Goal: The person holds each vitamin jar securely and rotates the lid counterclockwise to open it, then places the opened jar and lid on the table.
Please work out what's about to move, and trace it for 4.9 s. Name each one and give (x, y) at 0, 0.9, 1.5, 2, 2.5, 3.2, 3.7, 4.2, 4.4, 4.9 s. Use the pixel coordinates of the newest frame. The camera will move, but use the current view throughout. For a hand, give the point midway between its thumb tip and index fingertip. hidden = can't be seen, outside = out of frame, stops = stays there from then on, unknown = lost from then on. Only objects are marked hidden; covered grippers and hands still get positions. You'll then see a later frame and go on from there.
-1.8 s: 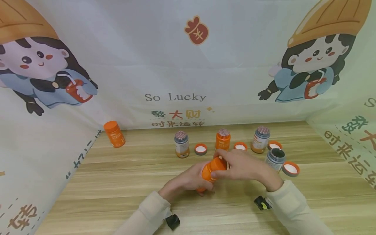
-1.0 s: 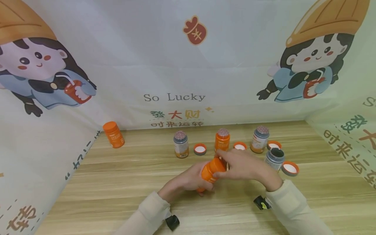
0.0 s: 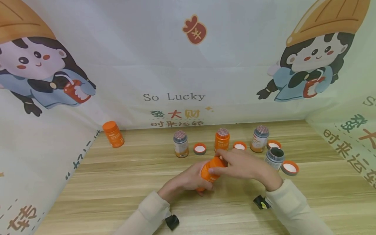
orange vitamin jar: (207, 175) (208, 175) (207, 175) (208, 175) (208, 174) (208, 174) (207, 175) (208, 173) (210, 172) (229, 162)
orange jar lid: (217, 164) (217, 164) (217, 164) (217, 164) (217, 165) (217, 165) (218, 164) (225, 157) (233, 146) (248, 137)
left hand: (210, 175) (211, 175) (211, 175) (211, 175) (210, 175) (210, 176) (210, 176) (210, 174) (212, 172) (224, 157)
right hand: (208, 163) (208, 162) (209, 164) (208, 164) (209, 164) (209, 165) (209, 164) (216, 156) (223, 145) (236, 136)

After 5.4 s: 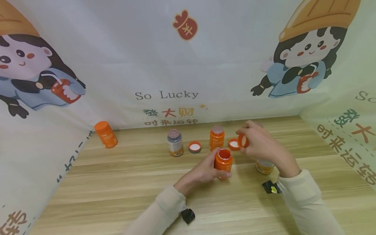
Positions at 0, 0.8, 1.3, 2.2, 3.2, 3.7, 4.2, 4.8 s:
orange jar lid: (243, 140) (237, 161) (237, 164) hidden (242, 165) stops
orange vitamin jar: (107, 136) (107, 136) (107, 136) (107, 136) (108, 137) (117, 146) (151, 165) (189, 186)
orange jar lid: (102, 127) (102, 127) (102, 127) (102, 127) (103, 127) (112, 134) (154, 151) (198, 171)
left hand: (222, 158) (220, 158) (218, 161) (120, 138) (109, 131) (117, 135) (155, 155) (195, 176)
right hand: (231, 141) (229, 156) (229, 160) (208, 157) (195, 175) (193, 175) (191, 170) (189, 169)

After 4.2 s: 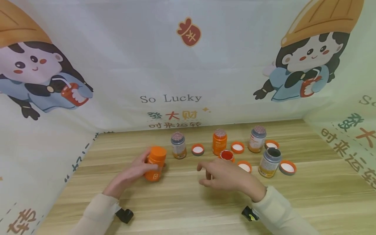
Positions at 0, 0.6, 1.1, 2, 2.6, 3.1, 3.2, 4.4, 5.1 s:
orange vitamin jar: (154, 166) (192, 187) (195, 191) (194, 189) (195, 188) (194, 189) (194, 189) (197, 187) (197, 186)
orange jar lid: (157, 153) (200, 172) (205, 176) (203, 173) (203, 172) (202, 172) (202, 172) (205, 172) (206, 174)
left hand: (158, 157) (197, 178) (202, 185) stops

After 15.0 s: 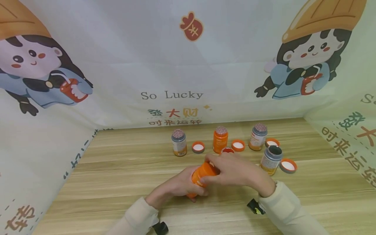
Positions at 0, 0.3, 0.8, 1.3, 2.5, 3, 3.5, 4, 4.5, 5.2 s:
orange vitamin jar: (197, 182) (198, 182) (198, 182) (197, 182) (198, 182) (198, 182) (198, 182) (198, 183) (184, 165) (178, 161)
orange jar lid: (209, 170) (208, 169) (208, 169) (209, 169) (208, 170) (209, 170) (209, 169) (209, 171) (213, 158) (200, 137)
left hand: (204, 181) (204, 181) (204, 180) (204, 180) (204, 181) (204, 181) (204, 180) (203, 182) (191, 162) (181, 155)
right hand: (200, 170) (200, 170) (201, 169) (201, 170) (199, 169) (199, 169) (199, 169) (201, 170) (201, 155) (189, 136)

